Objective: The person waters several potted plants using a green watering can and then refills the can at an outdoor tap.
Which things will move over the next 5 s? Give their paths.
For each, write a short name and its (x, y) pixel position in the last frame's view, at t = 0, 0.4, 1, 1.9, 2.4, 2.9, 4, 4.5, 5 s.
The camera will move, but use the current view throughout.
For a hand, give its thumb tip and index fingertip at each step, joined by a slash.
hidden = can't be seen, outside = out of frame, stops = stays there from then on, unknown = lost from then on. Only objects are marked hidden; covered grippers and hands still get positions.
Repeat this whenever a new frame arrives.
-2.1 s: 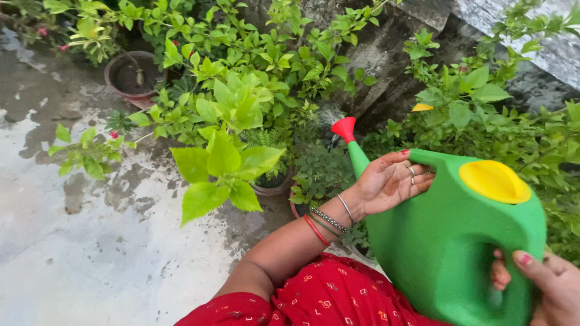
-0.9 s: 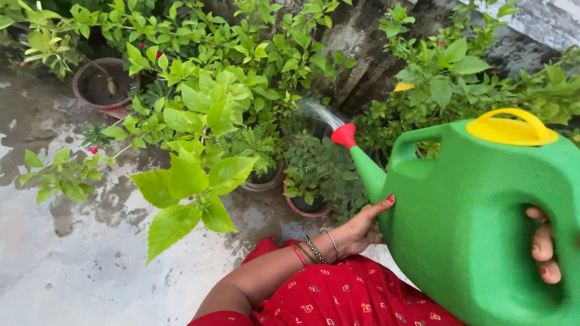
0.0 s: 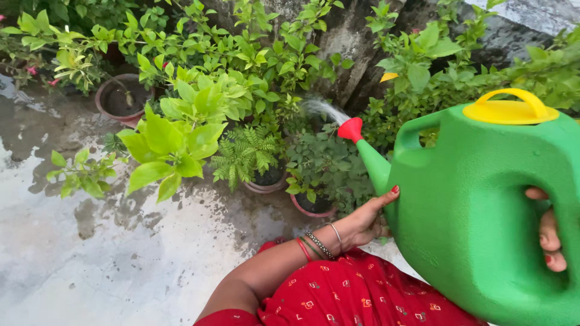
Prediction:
green watering can with red nozzle and yellow lid: (480, 205) (506, 219) (559, 250) (576, 281) outside (548, 288) (533, 288) (525, 281) (499, 274)
left hand: (395, 189)/(407, 197) (413, 201)/(424, 205) (454, 226)/(463, 226) (467, 240)/(463, 233) (475, 274)/(481, 283) (454, 248)/(452, 252) (451, 253)/(449, 257) (443, 247)/(444, 250) (430, 237)/(433, 239)
right hand: (573, 194)/(530, 198) outside/(571, 221) outside outside outside outside outside outside/(573, 298) (567, 315)/(556, 298)

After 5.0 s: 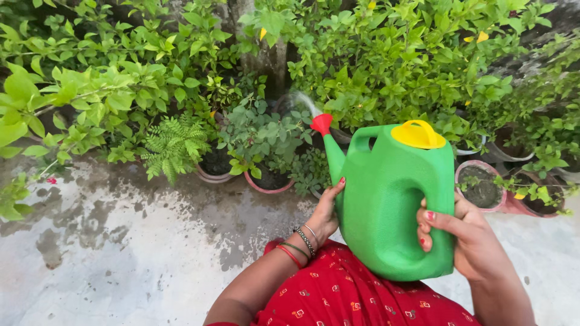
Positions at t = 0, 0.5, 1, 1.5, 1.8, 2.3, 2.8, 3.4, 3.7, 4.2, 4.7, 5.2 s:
green watering can with red nozzle and yellow lid: (393, 197) (403, 198) (422, 198) (432, 200) (434, 199) (423, 223) (416, 226) (450, 226) (498, 232) (538, 246) (537, 256) (529, 263)
left hand: (343, 181)/(351, 183) (356, 182)/(362, 183) (381, 183)/(369, 179) (392, 185)/(381, 178) (392, 183)/(384, 176) (365, 197)/(390, 201) (359, 200)/(386, 203) (391, 202)/(410, 201) (437, 209)/(447, 210) (486, 224)/(483, 219) (486, 228)/(485, 226) (484, 234)/(481, 230)
right hand: (429, 216)/(425, 204) (430, 212)/(430, 203) (451, 212)/(447, 202) (461, 214)/(457, 205) (463, 214)/(460, 203) (447, 236)/(444, 225) (429, 232)/(433, 230) (474, 234)/(472, 228) (528, 244)/(517, 237) (563, 261)/(548, 253) (562, 267)/(548, 260) (551, 274)/(540, 268)

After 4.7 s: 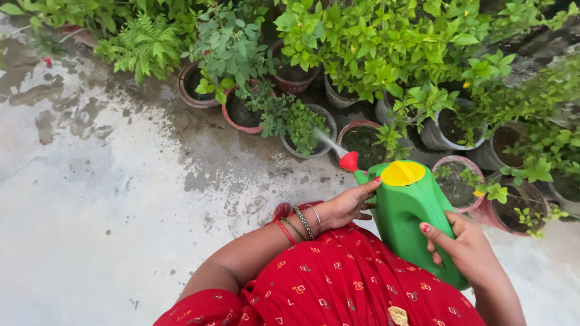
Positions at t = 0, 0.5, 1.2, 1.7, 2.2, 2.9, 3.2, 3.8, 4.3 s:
green watering can with red nozzle and yellow lid: (414, 217) (402, 221) (398, 222) (398, 221) (395, 215) (402, 207) (401, 202) (401, 190) (409, 123)
left hand: (377, 179)/(388, 186) (371, 183)/(383, 187) (367, 183)/(378, 187) (366, 182)/(377, 186) (363, 177)/(374, 183) (363, 170)/(377, 177) (362, 169)/(376, 178) (362, 166)/(376, 171) (365, 164)/(371, 175)
right hand: (424, 227)/(422, 223) (410, 230)/(410, 227) (401, 230)/(406, 235) (400, 227)/(405, 229) (399, 222)/(404, 221) (417, 213)/(415, 218) (420, 203)/(419, 211) (426, 183)/(425, 192) (449, 108)/(444, 118)

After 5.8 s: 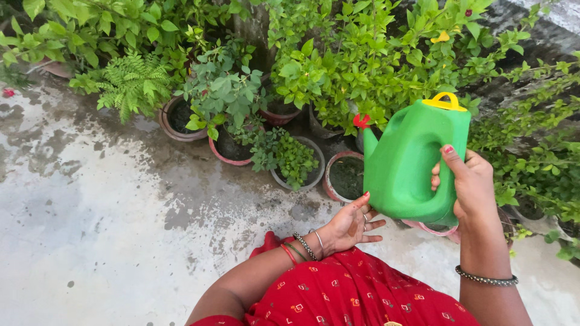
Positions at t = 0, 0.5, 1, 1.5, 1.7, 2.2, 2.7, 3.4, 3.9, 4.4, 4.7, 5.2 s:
green watering can with red nozzle and yellow lid: (414, 161) (411, 159) (408, 157) (407, 159) (407, 159) (407, 159) (408, 158) (409, 160) (391, 181) (378, 172) (374, 147) (385, 171)
left hand: (367, 193)/(383, 201) (364, 191)/(380, 199) (363, 189)/(379, 196) (360, 190)/(374, 194) (360, 190)/(375, 195) (360, 189)/(374, 193) (362, 188)/(377, 193) (363, 188)/(376, 194) (375, 206)/(392, 230) (357, 201)/(373, 216) (343, 189)/(367, 193) (368, 205)/(388, 226)
right hand: (446, 146)/(441, 154) (441, 144)/(436, 152) (437, 143)/(431, 151) (437, 143)/(432, 153) (436, 144)/(431, 152) (436, 143)/(431, 152) (434, 143)/(430, 151) (437, 144)/(432, 154) (407, 158)/(405, 168) (396, 150)/(393, 158) (398, 123)/(394, 131) (405, 146)/(403, 155)

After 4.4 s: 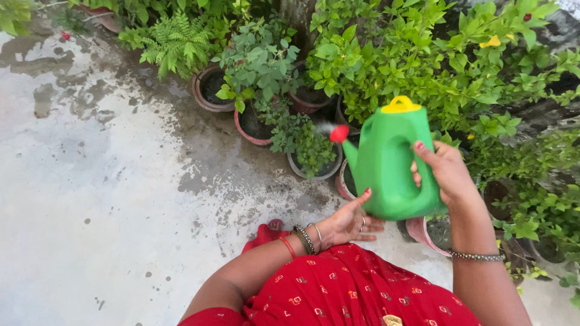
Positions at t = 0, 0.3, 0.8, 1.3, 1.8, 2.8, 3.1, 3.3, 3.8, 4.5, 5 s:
green watering can with red nozzle and yellow lid: (394, 164) (396, 136) (401, 163) (404, 161) (415, 90) (428, 140) (411, 184) (400, 195) (392, 197) (383, 189) (363, 172)
left hand: (367, 191)/(380, 211) (355, 175)/(378, 185) (377, 195)/(393, 221) (373, 191)/(389, 211) (368, 142)/(393, 151) (384, 182)/(398, 196) (388, 217)/(391, 234) (386, 222)/(384, 244) (383, 219)/(386, 238) (368, 209)/(375, 224) (355, 201)/(365, 206)
right hand: (417, 144)/(412, 153) (425, 115)/(419, 124) (428, 139)/(423, 150) (430, 141)/(425, 149) (459, 65)/(451, 78) (479, 135)/(468, 143) (443, 175)/(437, 180) (425, 181)/(419, 186) (407, 182)/(405, 190) (394, 167)/(393, 177) (369, 157)/(369, 162)

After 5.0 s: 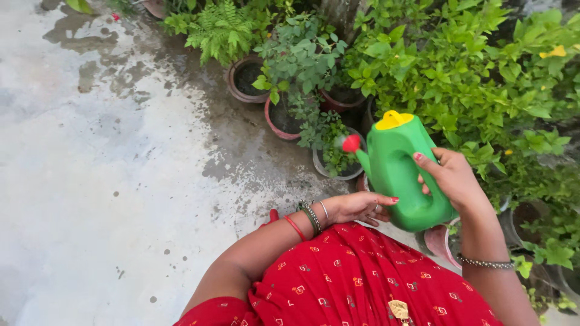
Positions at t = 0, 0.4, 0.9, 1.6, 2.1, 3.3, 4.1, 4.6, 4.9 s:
green watering can with red nozzle and yellow lid: (405, 171) (377, 137) (362, 128) (411, 183) (419, 207) (431, 275) outside outside outside
left hand: (393, 199)/(400, 207) (367, 176)/(377, 168) (354, 167)/(359, 154) (388, 193)/(394, 199) (380, 175)/(388, 179) (454, 233)/(453, 245) outside outside outside
right hand: (416, 156)/(414, 162) (384, 123)/(384, 130) (370, 113)/(371, 119) (440, 185)/(438, 191) (449, 234)/(444, 234) outside/(454, 323) outside outside outside

